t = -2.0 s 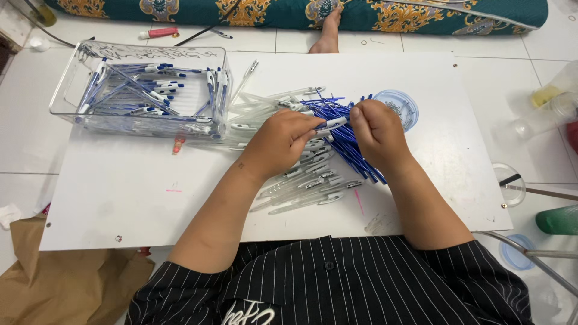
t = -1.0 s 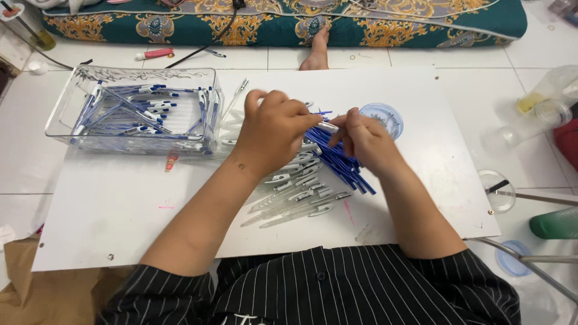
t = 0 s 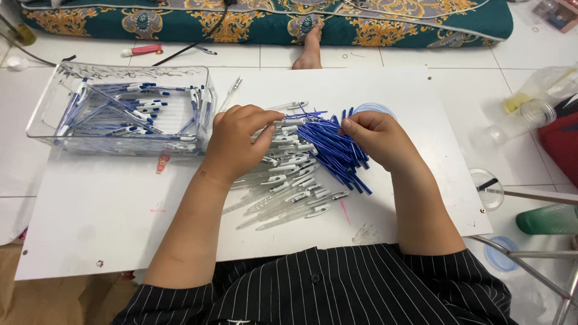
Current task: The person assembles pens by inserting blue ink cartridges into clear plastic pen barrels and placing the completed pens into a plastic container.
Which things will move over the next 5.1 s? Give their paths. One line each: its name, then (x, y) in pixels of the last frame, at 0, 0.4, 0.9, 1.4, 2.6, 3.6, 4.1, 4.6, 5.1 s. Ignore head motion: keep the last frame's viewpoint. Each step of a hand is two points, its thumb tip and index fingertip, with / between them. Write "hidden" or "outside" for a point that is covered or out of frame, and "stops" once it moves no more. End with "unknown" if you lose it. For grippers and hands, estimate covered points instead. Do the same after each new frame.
clear pen barrel with white clip: (258, 119) (262, 122) (276, 129) hidden hidden hidden hidden hidden hidden
clear pen barrel with white clip: hidden hidden hidden hidden (294, 103) (298, 132) (289, 121) (292, 121) (295, 126)
thin blue ink cartridge: (321, 121) (321, 125) (331, 138) (331, 138) hidden hidden hidden hidden hidden
left hand: (271, 128)/(284, 119) (267, 126)/(279, 116) (279, 135)/(291, 125) (267, 153)/(272, 136) (282, 117)/(294, 105) (297, 133)/(304, 126) (287, 128)/(298, 118) (282, 124)/(302, 121) (289, 128)/(305, 124)
right hand: (346, 123)/(343, 132) (341, 129)/(343, 126) (340, 122)/(336, 119) (374, 124)/(374, 109) (348, 116)/(343, 103) (369, 100)/(361, 119) (339, 112)/(339, 118) (328, 126)/(322, 140) (322, 133)/(312, 134)

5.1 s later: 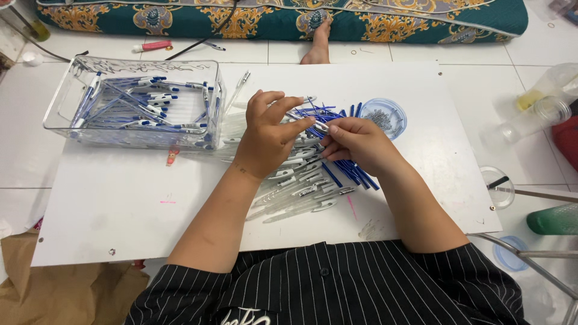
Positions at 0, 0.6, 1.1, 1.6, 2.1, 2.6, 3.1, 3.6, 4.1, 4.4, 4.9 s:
clear pen barrel with white clip: (303, 121) (272, 101) (306, 106) (321, 92) hidden hidden hidden hidden hidden hidden hidden
clear pen barrel with white clip: hidden hidden hidden hidden hidden hidden hidden (223, 78) (323, 119) (317, 125) (306, 120)
blue pen plunger tube: hidden hidden hidden hidden hidden hidden hidden (256, 61) (355, 108) (348, 117) (365, 104)
left hand: (298, 123)/(314, 119) (270, 105)/(286, 100) (301, 111)/(317, 109) (326, 87)/(331, 97) (263, 143)/(272, 133) (199, 118)/(197, 113) (183, 101)/(178, 105) (209, 88)/(211, 82) (314, 127)/(322, 121) (309, 130)/(312, 127) (305, 124)/(309, 122)
right hand: (331, 128)/(321, 130) (365, 119)/(359, 112) (350, 109)/(342, 114) (357, 104)/(346, 114) (378, 117)/(380, 108) (376, 115)/(376, 106) (384, 107)/(388, 103) (366, 109)/(368, 103) (359, 108)/(355, 100) (352, 115)/(348, 113) (388, 92)/(379, 119)

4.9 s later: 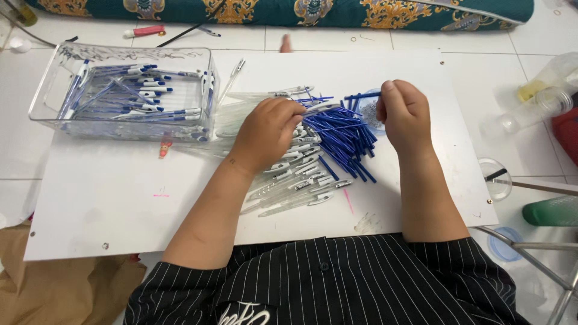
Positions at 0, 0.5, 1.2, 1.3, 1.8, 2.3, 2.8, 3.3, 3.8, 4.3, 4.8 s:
clear pen barrel with white clip: (302, 112) (293, 106) (301, 119) (302, 119) (302, 113) (302, 109) (273, 95) (278, 87) (306, 113) (307, 117) (276, 135)
thin blue ink cartridge: hidden hidden hidden (310, 120) (309, 116) (316, 111) (358, 95) (357, 90) (322, 115) (318, 118) hidden
left hand: (301, 116)/(305, 114) (290, 109)/(294, 106) (299, 120)/(307, 119) (297, 118)/(305, 113) (297, 113)/(287, 84) (289, 109)/(280, 101) (275, 95)/(264, 92) (268, 88)/(257, 88) (300, 112)/(294, 106) (301, 116)/(301, 114) (267, 135)/(263, 129)
right hand: (388, 83)/(377, 111) (347, 128)/(342, 119) (333, 120)/(326, 126) (333, 121)/(328, 125) (335, 121)/(329, 127) (347, 115)/(343, 117) (386, 92)/(380, 99) (392, 86)/(387, 94) (357, 91)/(339, 114) (345, 106)/(337, 116) (393, 95)/(398, 87)

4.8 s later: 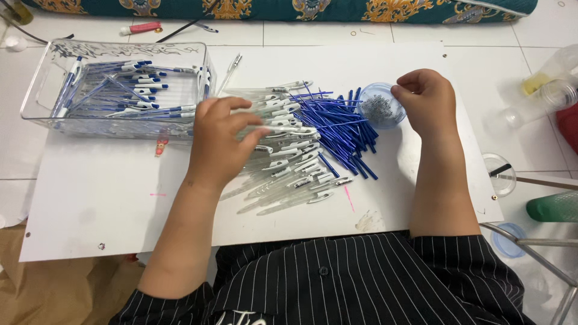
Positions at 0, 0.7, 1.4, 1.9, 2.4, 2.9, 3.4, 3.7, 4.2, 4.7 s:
clear pen barrel with white clip: hidden hidden (158, 67) (309, 121) (309, 118) (292, 113) (312, 92) (306, 81) (266, 92) (278, 112)
blue pen plunger tube: hidden hidden (185, 46) (339, 105) (346, 105) hidden hidden hidden hidden hidden
thin blue ink cartridge: hidden hidden hidden hidden hidden hidden hidden hidden (330, 106) (332, 126)
left hand: (265, 130)/(261, 124) (173, 86)/(177, 82) (158, 73)/(166, 57) (300, 129)/(318, 107) (293, 123)/(320, 107) (279, 117)/(307, 104) (305, 99)/(339, 106) (307, 94)/(329, 94) (259, 104)/(286, 94) (286, 112)/(290, 108)
right hand: (395, 88)/(400, 80) (386, 95)/(387, 95) (387, 83)/(387, 79) (346, 102)/(340, 96) (360, 92)/(354, 111) (356, 98)/(352, 106) (361, 85)/(329, 110) (349, 95)/(338, 116) (352, 109)/(354, 117) (345, 115)/(349, 121)

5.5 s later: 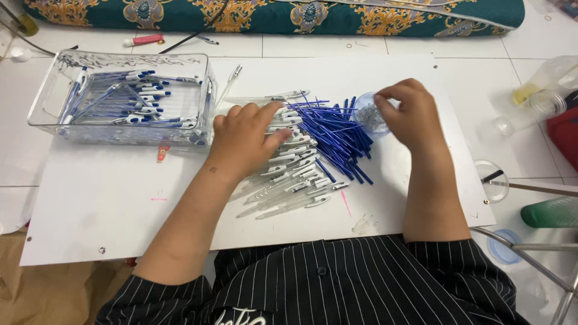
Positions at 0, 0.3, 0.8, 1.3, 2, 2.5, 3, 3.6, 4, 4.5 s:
clear pen barrel with white clip: hidden hidden hidden (209, 84) (295, 134) (302, 132) (290, 127) (292, 126) (273, 119) (288, 129)
blue pen plunger tube: hidden hidden hidden hidden (326, 121) (335, 119) (329, 114) (327, 114) (344, 101) hidden
left hand: (287, 133)/(278, 107) (284, 140)/(273, 116) (144, 108)/(149, 98) (217, 73)/(224, 58) (292, 145)/(290, 108) (299, 140)/(301, 138) (286, 132)/(293, 128) (286, 130)/(293, 132) (274, 125)/(279, 123) (285, 126)/(294, 125)
right hand: (377, 99)/(378, 93) (383, 114)/(381, 105) (396, 104)/(389, 100) (369, 96)/(362, 86) (332, 116)/(325, 119) (342, 114)/(337, 120) (358, 96)/(350, 116) (340, 113)/(334, 108) (367, 105)/(360, 97) (323, 113)/(316, 113)

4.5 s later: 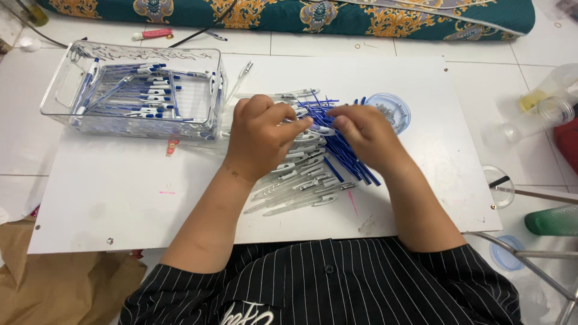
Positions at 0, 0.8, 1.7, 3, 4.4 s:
clear pen barrel with white clip: (300, 126) (282, 109) (316, 108) hidden hidden
left hand: (297, 124)/(306, 122) (283, 109)/(287, 104) (320, 106)/(326, 105) (175, 100)/(169, 96) (253, 90)/(251, 83)
right hand: (335, 111)/(327, 111) (354, 120)/(351, 113) (348, 107)/(342, 122) (374, 110)/(375, 102) (348, 115)/(346, 120)

